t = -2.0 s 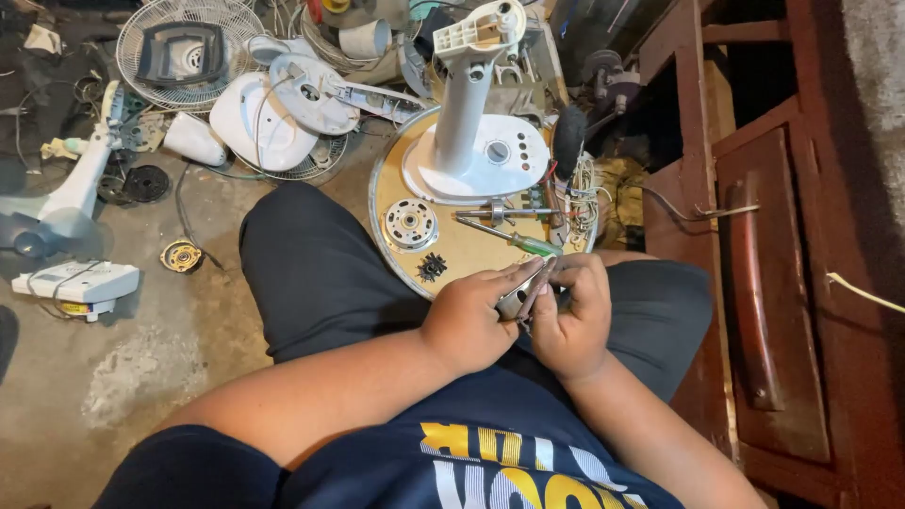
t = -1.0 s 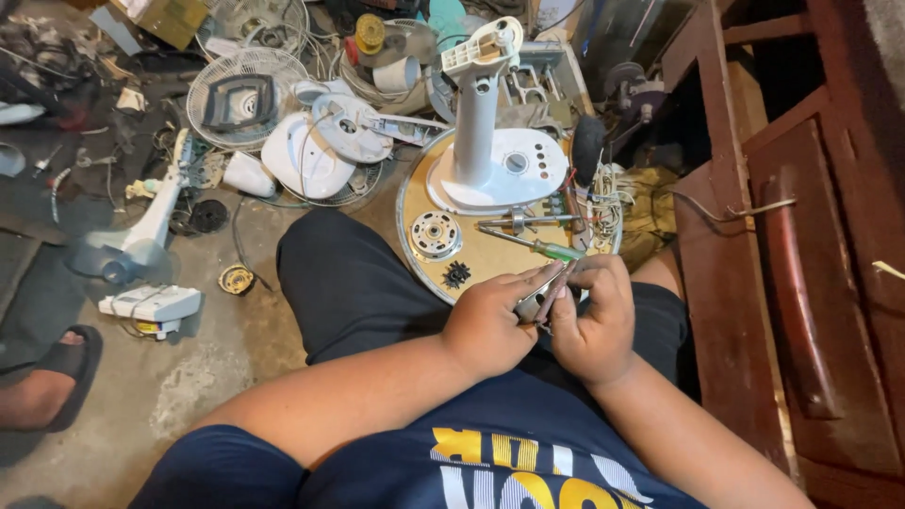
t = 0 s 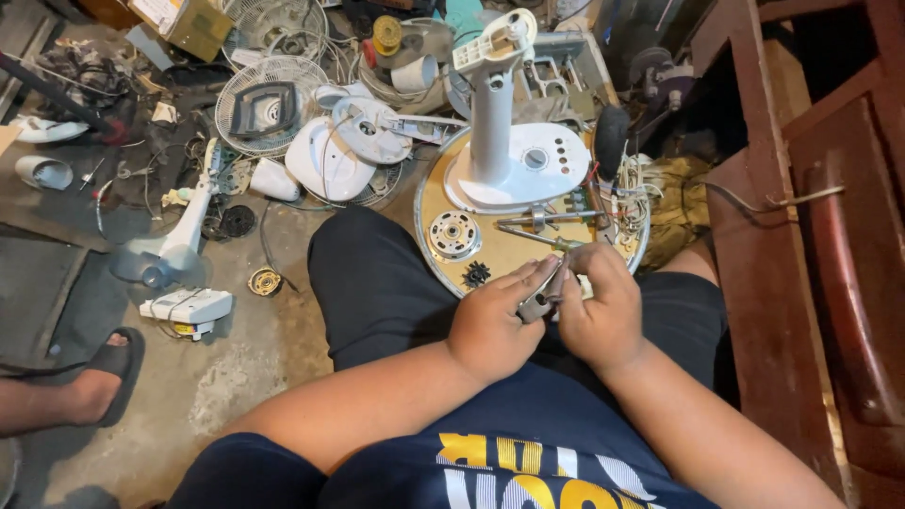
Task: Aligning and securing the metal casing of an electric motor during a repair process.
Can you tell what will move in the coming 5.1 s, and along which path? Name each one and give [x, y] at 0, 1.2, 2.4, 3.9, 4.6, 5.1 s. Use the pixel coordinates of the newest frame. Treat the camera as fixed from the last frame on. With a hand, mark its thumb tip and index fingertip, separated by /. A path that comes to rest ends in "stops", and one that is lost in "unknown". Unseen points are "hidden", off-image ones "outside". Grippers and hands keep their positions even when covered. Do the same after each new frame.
metal motor casing with pivot pin: [537, 301] [531, 293] [527, 301] [541, 296] [525, 295] [510, 292]
brown sandpaper piece: [557, 279] [561, 266] [548, 286] [573, 286] [549, 283] [522, 276]
left hand: [536, 311]/[561, 260] [541, 310]/[557, 257] [533, 313]/[557, 262] [565, 304]/[563, 256] [541, 303]/[553, 253] [530, 305]/[550, 290]
right hand: [562, 267]/[564, 274] [566, 256]/[559, 261] [527, 309]/[530, 308] [587, 260]/[563, 263] [551, 257]/[558, 257] [513, 290]/[517, 285]

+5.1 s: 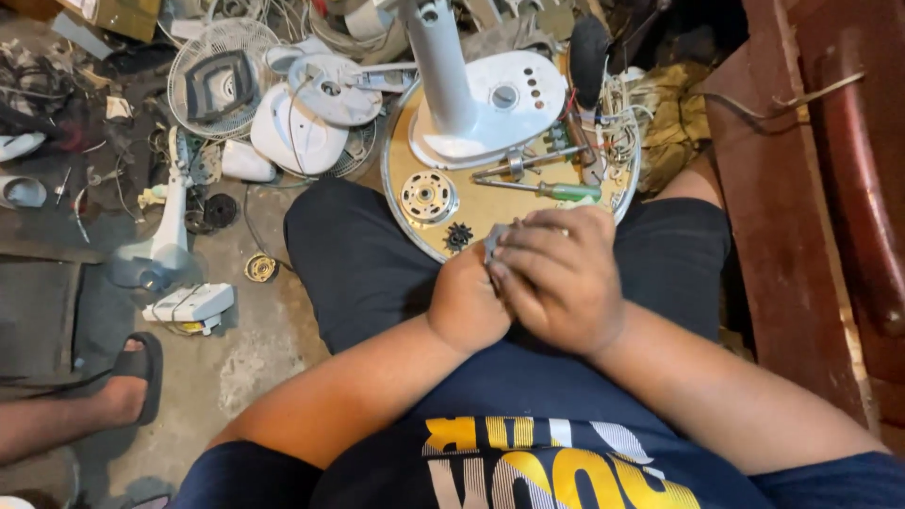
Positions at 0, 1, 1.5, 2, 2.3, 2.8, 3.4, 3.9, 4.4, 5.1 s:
metal motor casing with pivot pin: [493, 259] [506, 239] [517, 241] [512, 254] [503, 247] [493, 245] [512, 258] [506, 260] [521, 246] [530, 221]
brown sandpaper piece: [495, 245] [529, 228] [561, 223] [524, 226] [518, 222] [500, 231] [526, 218] [515, 240] [525, 227] [529, 222]
left hand: [517, 270]/[538, 249] [523, 261]/[514, 193] [535, 263]/[531, 217] [527, 267]/[528, 220] [521, 250]/[517, 253] [512, 257]/[521, 254] [528, 276]/[520, 225] [521, 272]/[531, 232] [509, 259]/[522, 222] [551, 273]/[535, 182]
right hand: [487, 262]/[491, 256] [533, 230]/[529, 206] [554, 223]/[587, 216] [533, 222]/[533, 217] [517, 226]/[514, 219] [487, 265]/[489, 256] [517, 237]/[523, 226] [500, 276]/[504, 261] [521, 283]/[519, 203] [528, 240]/[551, 170]

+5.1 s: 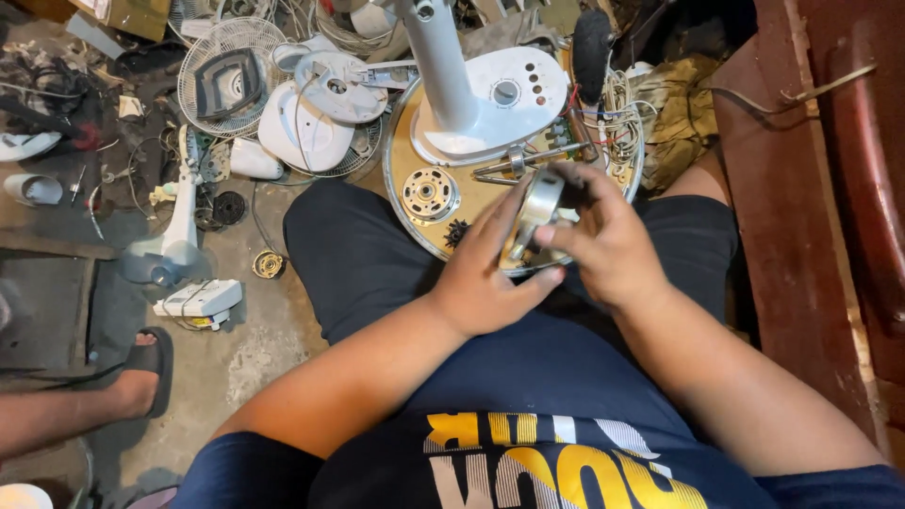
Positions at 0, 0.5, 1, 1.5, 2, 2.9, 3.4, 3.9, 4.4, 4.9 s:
metal motor casing with pivot pin: [533, 219] [520, 246] [516, 249] stops
brown sandpaper piece: [531, 221] [534, 217] [528, 221] [526, 242] [529, 222] [525, 218] stops
left hand: [553, 272]/[538, 180] [544, 262]/[540, 220] [533, 258]/[532, 220] [530, 269]/[531, 222] [539, 261]/[537, 221] [543, 257]/[527, 225] [536, 266]/[529, 202] [543, 268]/[532, 199] [525, 263]/[526, 208] [522, 264]/[528, 214]
right hand: [531, 238]/[554, 168] [532, 237]/[528, 225] [522, 238]/[528, 227] [519, 250]/[525, 241] [516, 259]/[514, 251] [514, 249]/[516, 238] [524, 253]/[513, 236] [516, 267]/[508, 248] [530, 238]/[518, 227] [523, 247]/[512, 236]

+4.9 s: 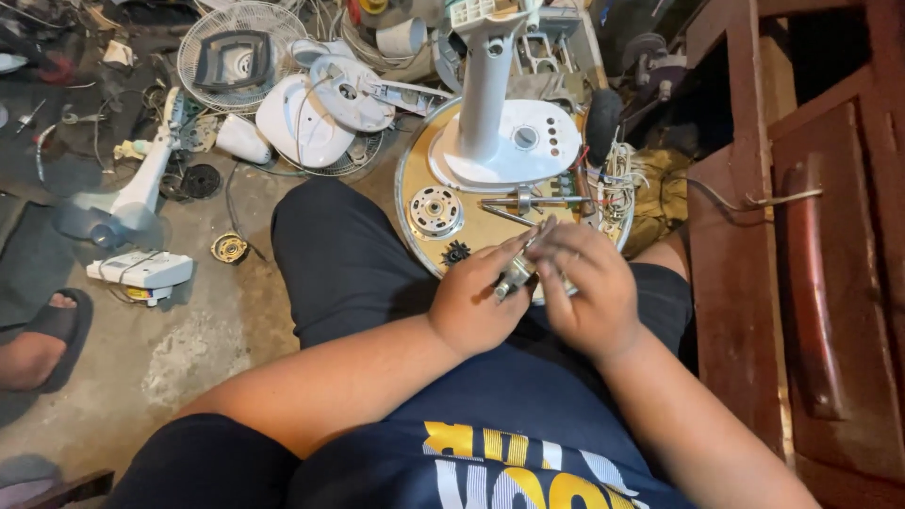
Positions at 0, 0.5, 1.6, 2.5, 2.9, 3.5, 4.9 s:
metal motor casing with pivot pin: [519, 269] [516, 272] [511, 277] [515, 277] [515, 278] [514, 279] [538, 255]
brown sandpaper piece: [540, 239] [546, 235] [526, 260] [535, 248] [533, 257] [522, 260] [597, 229]
left hand: [524, 281]/[539, 236] [526, 287]/[546, 229] [523, 291]/[540, 233] [522, 287]/[535, 242] [524, 292]/[536, 243] [533, 301]/[540, 243] [539, 287]/[532, 258]
right hand: [541, 261]/[528, 251] [537, 272]/[528, 250] [530, 282]/[519, 257] [540, 267]/[528, 247] [537, 280]/[526, 257] [514, 296]/[506, 276] [611, 235]/[588, 247]

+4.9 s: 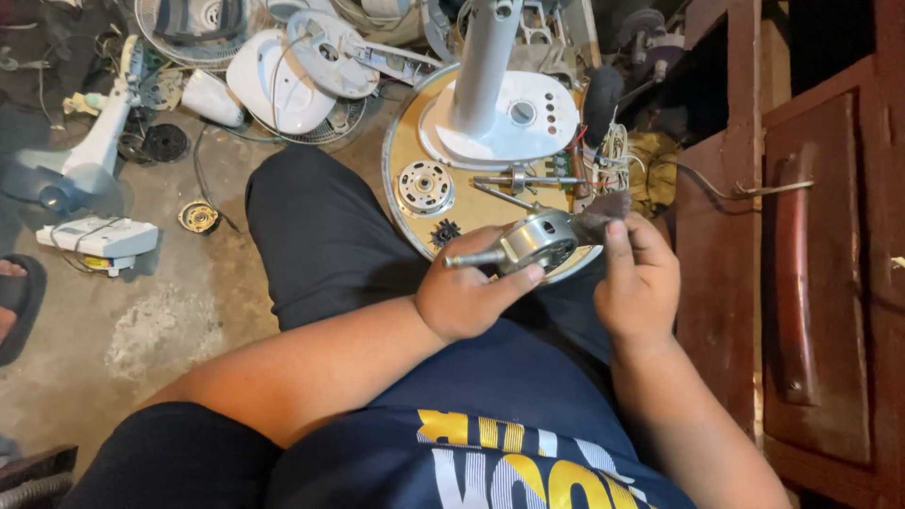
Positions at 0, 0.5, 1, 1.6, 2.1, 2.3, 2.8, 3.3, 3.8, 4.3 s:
metal motor casing with pivot pin: [539, 242] [524, 257] [516, 268] [521, 264] [527, 288] [523, 290] [521, 286] [524, 263] [521, 274] [519, 275]
brown sandpaper piece: [601, 216] [606, 221] [601, 241] [558, 255] [563, 299] [555, 299] [541, 288] [562, 271] [570, 280] [550, 279]
left hand: [539, 275]/[532, 244] [524, 269]/[523, 244] [488, 281]/[505, 244] [509, 289]/[516, 248] [511, 305]/[556, 267] [504, 306]/[550, 272] [514, 292]/[539, 265] [528, 281]/[535, 231] [538, 285]/[527, 252] [540, 281]/[525, 250]
right hand: [615, 223]/[590, 234] [622, 224]/[618, 243] [623, 223]/[624, 227] [561, 274]/[553, 247] [561, 295]/[569, 246] [556, 294]/[547, 266] [537, 285]/[531, 257] [574, 261]/[561, 233] [547, 308]/[567, 251] [557, 282]/[540, 268]

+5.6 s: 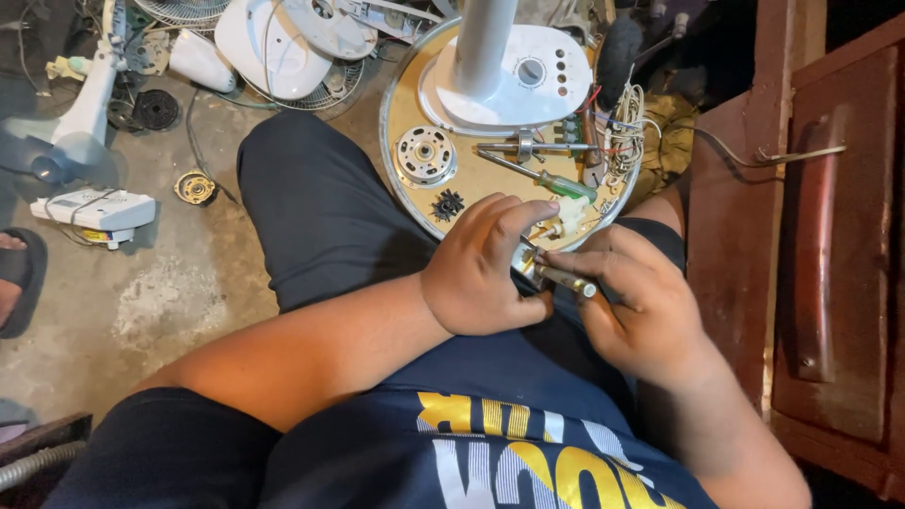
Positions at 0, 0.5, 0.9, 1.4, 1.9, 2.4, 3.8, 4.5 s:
metal motor casing with pivot pin: [530, 263] [526, 251] [535, 245] [551, 237] [556, 237] [534, 232] [542, 243] [522, 218]
brown sandpaper piece: [554, 264] [555, 248] [596, 257] [598, 258] [587, 262] [589, 254] [588, 240] [585, 221]
left hand: [544, 273]/[563, 199] [548, 272]/[539, 183] [556, 265]/[543, 235] [574, 278]/[539, 233] [569, 266]/[594, 223] [557, 245]/[559, 220] [565, 263]/[571, 238] [553, 228]/[554, 186]
right hand: [579, 272]/[549, 262] [573, 263]/[553, 255] [612, 268]/[604, 246] [598, 276]/[603, 251] [594, 267]/[604, 249] [589, 277]/[594, 218] [595, 252]/[610, 228] [604, 236]/[614, 225]

